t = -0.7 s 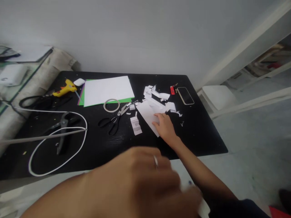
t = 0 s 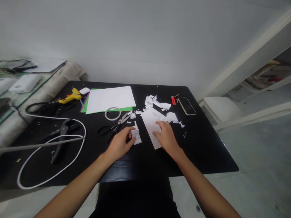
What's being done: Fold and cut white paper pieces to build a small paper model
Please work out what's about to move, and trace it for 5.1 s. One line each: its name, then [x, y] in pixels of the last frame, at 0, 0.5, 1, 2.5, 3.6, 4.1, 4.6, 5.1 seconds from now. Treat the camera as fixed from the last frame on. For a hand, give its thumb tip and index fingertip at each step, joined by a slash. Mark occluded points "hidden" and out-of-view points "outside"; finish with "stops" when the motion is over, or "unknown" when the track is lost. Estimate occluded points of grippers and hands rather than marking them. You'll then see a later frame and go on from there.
long white paper strip: [152, 128] [150, 128] [138, 118] [136, 127] [132, 129] [136, 125] [130, 127] [123, 125]
left hand: [134, 137]/[135, 130] [135, 136]/[138, 134] [134, 117]/[133, 126] [138, 129]/[140, 129] [132, 122]/[136, 131] [134, 122]/[137, 130] [135, 125]/[137, 124] [131, 120]/[139, 123]
right hand: [155, 131]/[154, 123] [154, 126]/[151, 121] [141, 123]/[141, 119] [134, 138]/[141, 141] [138, 128]/[139, 133] [137, 128]/[143, 133] [137, 129]/[139, 131] [134, 125]/[136, 100]

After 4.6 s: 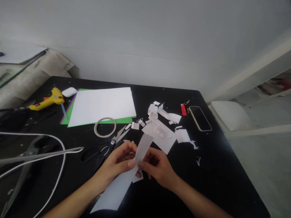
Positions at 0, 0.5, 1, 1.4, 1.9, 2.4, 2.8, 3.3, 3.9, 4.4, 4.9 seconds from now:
long white paper strip: [126, 179] [117, 182] [120, 180] [121, 173] [121, 174] [114, 182] [118, 177] [120, 169] [122, 177] [116, 183] [110, 188]
left hand: [135, 162]/[137, 155] [129, 157]/[141, 153] [133, 161]/[146, 164] [134, 157]/[146, 166] [133, 161]/[146, 163] [130, 151]/[144, 171] [133, 151]/[146, 169] [133, 159]/[141, 150] [130, 151]/[136, 151] [127, 148]/[128, 152] [127, 146]/[126, 154]
right hand: [137, 163]/[140, 162] [133, 157]/[138, 119] [132, 159]/[130, 150] [137, 149]/[133, 155] [142, 145]/[128, 141] [127, 163]/[117, 138] [136, 146]/[130, 153] [136, 136]/[138, 123] [130, 143]/[129, 137] [126, 154]/[128, 143] [125, 155]/[124, 148]

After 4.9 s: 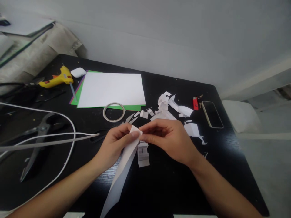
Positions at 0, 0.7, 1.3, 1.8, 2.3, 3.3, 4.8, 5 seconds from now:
left hand: [139, 131]/[136, 139] [140, 134]/[136, 140] [140, 135]/[136, 141] [140, 137]/[137, 142] [140, 137]/[137, 142] [142, 138]/[137, 144] [135, 127]/[131, 133] [136, 126]/[133, 134]
right hand: [138, 139]/[137, 132] [138, 141]/[139, 136] [139, 139]/[139, 135] [139, 140]/[139, 138] [138, 140]/[139, 138] [143, 140]/[144, 143] [143, 136]/[143, 139] [144, 133]/[145, 136]

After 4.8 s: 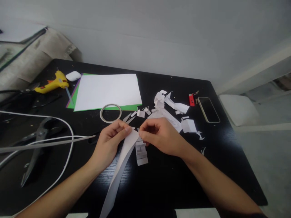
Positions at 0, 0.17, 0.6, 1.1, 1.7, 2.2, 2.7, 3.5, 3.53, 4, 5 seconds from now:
long white paper strip: [120, 168] [121, 165] [119, 164] [121, 167] [125, 154] [137, 137] [151, 113] [145, 112] [144, 113] [151, 149] [153, 160]
left hand: [131, 127]/[128, 132] [132, 126]/[130, 134] [133, 127]/[129, 135] [137, 130]/[134, 138] [137, 131]/[133, 138] [139, 132]/[133, 137] [133, 127]/[131, 129] [124, 118]/[124, 118] [122, 116]/[123, 117] [136, 129]/[129, 122] [138, 135]/[133, 145]
right hand: [139, 135]/[139, 138] [140, 132]/[141, 135] [140, 132]/[142, 136] [135, 129]/[138, 136] [140, 121]/[144, 128] [155, 107]/[157, 115] [179, 93]/[178, 102] [172, 99]/[172, 106] [171, 101]/[172, 108] [141, 143]/[142, 139] [136, 136]/[134, 127]

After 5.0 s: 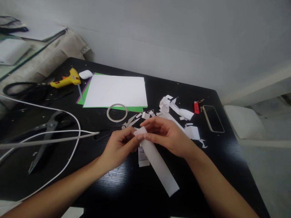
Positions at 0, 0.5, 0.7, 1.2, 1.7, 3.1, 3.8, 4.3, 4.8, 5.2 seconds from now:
long white paper strip: [157, 162] [162, 158] [162, 157] [164, 154] [165, 154] [168, 158] [167, 157] [167, 157] [165, 157] [162, 155]
left hand: [143, 135]/[138, 145] [142, 136]/[141, 147] [143, 139]/[141, 137] [143, 138]/[145, 131] [142, 140]/[145, 133] [143, 139]/[146, 133] [143, 139]/[146, 132] [142, 139]/[145, 133] [139, 136]/[136, 143] [135, 132]/[132, 142]
right hand: [143, 137]/[141, 127] [144, 135]/[141, 127] [144, 134]/[142, 127] [145, 135]/[145, 128] [144, 137]/[145, 129] [143, 137]/[145, 129] [142, 136]/[144, 129] [143, 136]/[144, 128] [141, 139]/[143, 130] [142, 134]/[142, 134]

